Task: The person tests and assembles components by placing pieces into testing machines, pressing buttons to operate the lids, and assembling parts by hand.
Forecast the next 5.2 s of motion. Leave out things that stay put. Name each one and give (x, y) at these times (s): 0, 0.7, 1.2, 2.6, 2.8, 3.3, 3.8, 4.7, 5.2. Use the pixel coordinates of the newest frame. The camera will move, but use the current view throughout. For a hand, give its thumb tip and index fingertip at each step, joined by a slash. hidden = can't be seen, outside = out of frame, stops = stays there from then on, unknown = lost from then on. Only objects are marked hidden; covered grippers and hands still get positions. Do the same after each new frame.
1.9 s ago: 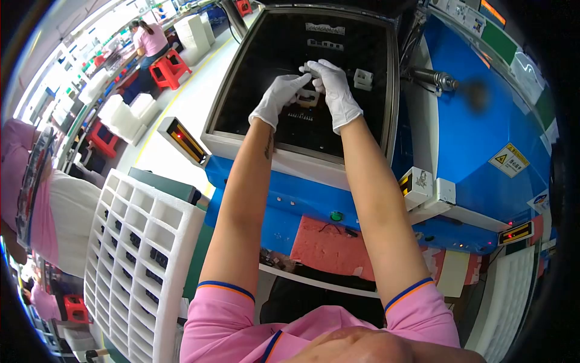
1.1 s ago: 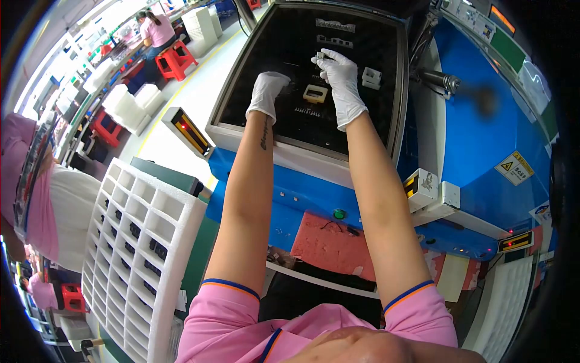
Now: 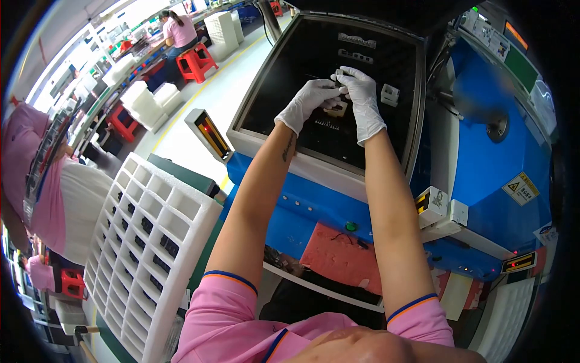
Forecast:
small black component with metal connector: (338, 77) (339, 79) (339, 83) (335, 76) (335, 75) (336, 76) (336, 76) (337, 95) (343, 98)
left hand: (340, 90)/(340, 93) (333, 84)/(336, 86) (335, 86)/(337, 91) (318, 59)/(339, 81) (318, 59)/(339, 82) (317, 59)/(336, 82) (317, 60)/(336, 82) (302, 62)/(308, 75) (274, 164)/(243, 158)
right hand: (339, 75)/(341, 68) (348, 71)/(345, 75) (348, 71)/(342, 71) (344, 77)/(344, 67) (340, 76)/(343, 67) (340, 74)/(344, 65) (339, 74)/(343, 66) (340, 85)/(339, 77) (331, 172)/(332, 150)

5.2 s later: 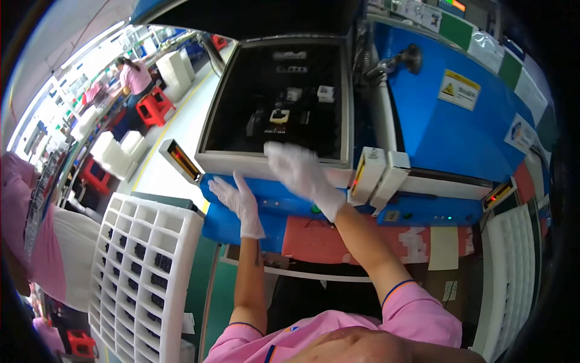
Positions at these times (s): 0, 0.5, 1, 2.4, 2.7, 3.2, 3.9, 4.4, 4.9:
left hand: (237, 172)/(212, 173) (231, 195)/(217, 194) (268, 207)/(259, 196) (436, 115)/(434, 116) (440, 124)/(434, 123) (439, 127)/(435, 126) (424, 117)/(419, 118) (439, 125)/(435, 126) (438, 125)/(437, 122)
right hand: (279, 161)/(276, 144) (318, 211)/(316, 197) (331, 215)/(328, 206) (444, 110)/(440, 121) (445, 111)/(441, 112) stops

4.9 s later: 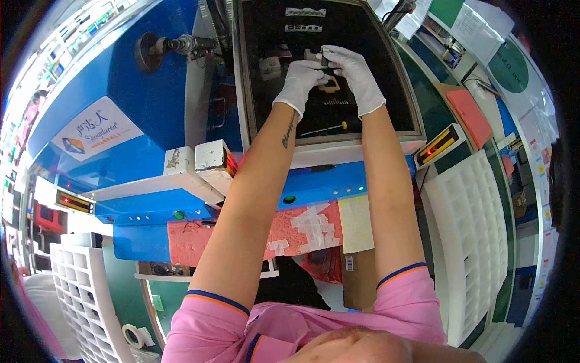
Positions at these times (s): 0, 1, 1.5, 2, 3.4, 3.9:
small black component with metal connector: (324, 60) (325, 57) (329, 56) (333, 55) stops
left hand: (325, 70)/(324, 66) (325, 66)/(323, 65) (334, 58)/(324, 68) (322, 44)/(328, 62) (326, 51)/(330, 54) (326, 51)/(329, 54)

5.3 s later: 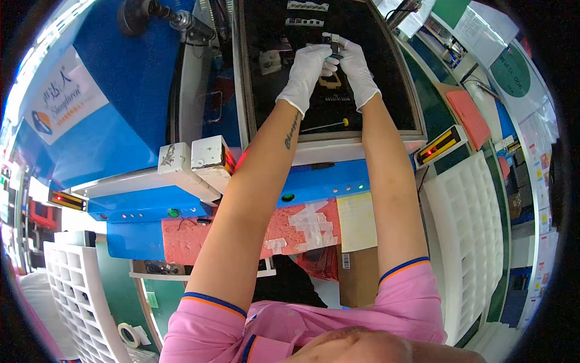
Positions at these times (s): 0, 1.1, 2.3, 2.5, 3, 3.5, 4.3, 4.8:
black plastic piece: hidden hidden hidden hidden hidden hidden (81, 317) (49, 275)
left hand: (329, 47)/(331, 48) (331, 47)/(331, 48) (294, 67)/(285, 67) (292, 58)/(289, 64) (303, 216)/(299, 194) (295, 221)/(289, 196) (75, 307)/(76, 301) (42, 268)/(43, 267)
right hand: (332, 47)/(324, 38) (334, 39)/(325, 34) (331, 51)/(334, 43) (343, 46)/(349, 41) (388, 163)/(411, 158) (374, 180)/(393, 175) (202, 249)/(194, 234) (206, 241)/(199, 227)

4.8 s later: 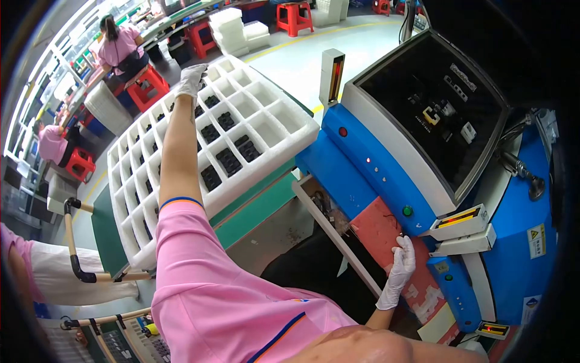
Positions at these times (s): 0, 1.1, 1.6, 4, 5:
left hand: (205, 64)/(207, 65) (206, 61)/(206, 65) (204, 60)/(207, 62) (216, 70)/(213, 73) (211, 68)/(215, 67)

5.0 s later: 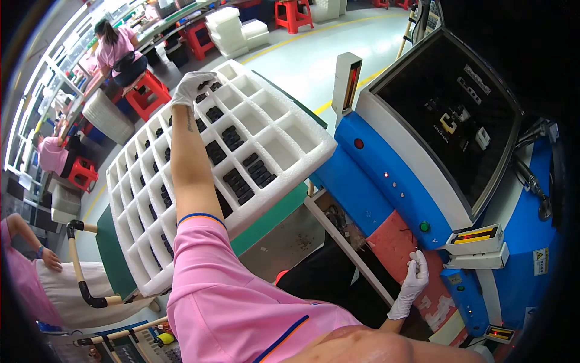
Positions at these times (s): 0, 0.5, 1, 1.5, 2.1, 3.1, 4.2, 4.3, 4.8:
left hand: (210, 75)/(214, 74) (211, 78)/(215, 74) (218, 85)/(213, 84) (216, 87)/(213, 83) (216, 82)/(214, 77) (214, 77)/(210, 80) (392, 134)/(400, 124) (418, 213)/(430, 212) (416, 251)/(418, 251)

